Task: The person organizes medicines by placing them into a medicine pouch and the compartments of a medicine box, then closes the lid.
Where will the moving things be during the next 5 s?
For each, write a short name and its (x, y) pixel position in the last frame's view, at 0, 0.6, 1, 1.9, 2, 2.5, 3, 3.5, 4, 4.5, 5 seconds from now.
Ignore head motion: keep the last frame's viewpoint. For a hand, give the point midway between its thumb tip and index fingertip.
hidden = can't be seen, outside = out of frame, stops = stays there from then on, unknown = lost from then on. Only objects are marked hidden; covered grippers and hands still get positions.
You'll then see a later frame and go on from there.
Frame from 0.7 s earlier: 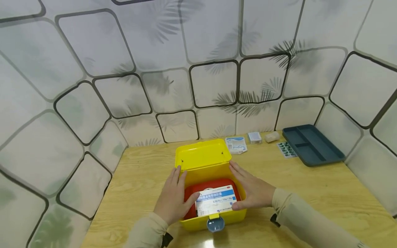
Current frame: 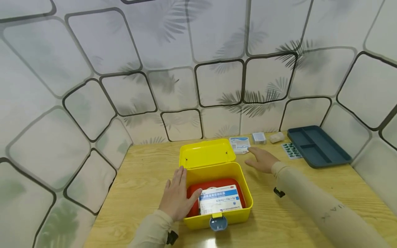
yellow medicine box with hinged lid: (215, 191) (215, 191) (215, 191) (215, 191) (215, 191) (219, 189) (222, 187) stops
flat white sachet: (240, 145) (241, 148) (252, 165) (257, 147) (251, 147) (219, 165) (217, 170) (215, 172) (217, 181) (218, 178) (217, 169)
right hand: (246, 155) (244, 160) (255, 175) (264, 143) (260, 141) (224, 163) (221, 171) (221, 173) (224, 182) (224, 179) (219, 167)

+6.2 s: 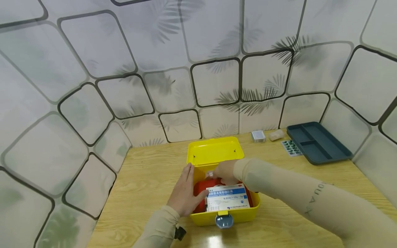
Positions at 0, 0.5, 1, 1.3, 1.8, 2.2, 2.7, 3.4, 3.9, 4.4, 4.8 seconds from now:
dark blue divided tray: (318, 143) (318, 143) (318, 143) (318, 143) (316, 143) (315, 140) (275, 136) (225, 174) (221, 184) stops
right hand: (216, 183) (228, 162) (304, 137) (327, 147) (328, 155) (328, 152) (295, 146) (248, 172) (243, 180) (242, 182) (242, 185)

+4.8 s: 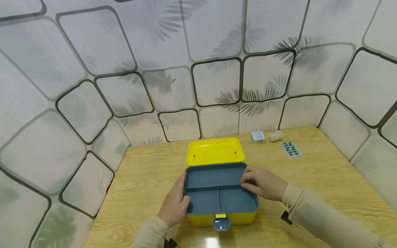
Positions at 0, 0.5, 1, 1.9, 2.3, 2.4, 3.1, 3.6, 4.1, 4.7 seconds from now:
yellow medicine box with hinged lid: (220, 188) (220, 188) (220, 188) (225, 181) (227, 179) stops
dark blue divided tray: (221, 188) (222, 189) (230, 180) stops
blister pack of green capsules: (292, 149) (292, 149) (290, 148) (282, 162) (270, 145) (260, 144) (221, 166) (217, 170) stops
left hand: (186, 181) (197, 181) (196, 179) unknown
right hand: (241, 186) (243, 178) (289, 150) (285, 165) (273, 146) (262, 144) (227, 163) (229, 169) (262, 140) (258, 143)

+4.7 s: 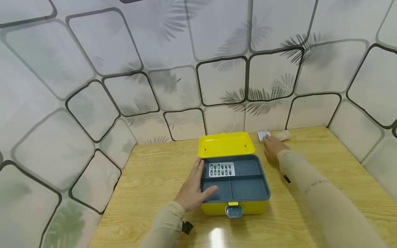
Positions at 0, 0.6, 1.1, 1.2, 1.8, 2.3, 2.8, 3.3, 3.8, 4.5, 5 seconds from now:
small clear plastic case with label: (264, 136) (269, 163) (274, 163) (278, 157) (262, 162) (255, 188) stops
wrapped beige bandage roll: (283, 136) (283, 136) (283, 136) (283, 136) (283, 136) (283, 136) (283, 136) (283, 136) (282, 134) (277, 147) (276, 149)
right hand: (264, 143) (269, 161) (272, 162) (273, 156) (262, 157) (250, 187) (265, 161) (288, 140) (276, 140) (276, 151) (275, 149)

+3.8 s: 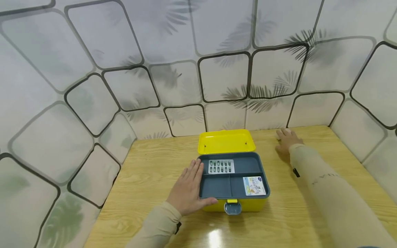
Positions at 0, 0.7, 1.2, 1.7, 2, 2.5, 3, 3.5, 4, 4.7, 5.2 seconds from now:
wrapped beige bandage roll: (283, 132) (278, 146) (276, 147) (269, 136) (250, 145) (218, 177) (217, 184) (219, 186) stops
right hand: (277, 138) (276, 150) (276, 148) (269, 138) (251, 147) (219, 179) (219, 185) (246, 155) (257, 151) (252, 146) (256, 142)

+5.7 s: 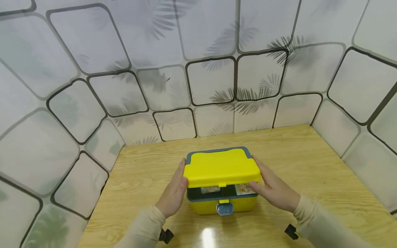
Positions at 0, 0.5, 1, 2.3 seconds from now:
yellow medicine box with hinged lid: (221, 179) (222, 181) (217, 159) hidden
left hand: (185, 167) (202, 188) (207, 169) unknown
right hand: (250, 166) (246, 181) (234, 160) unknown

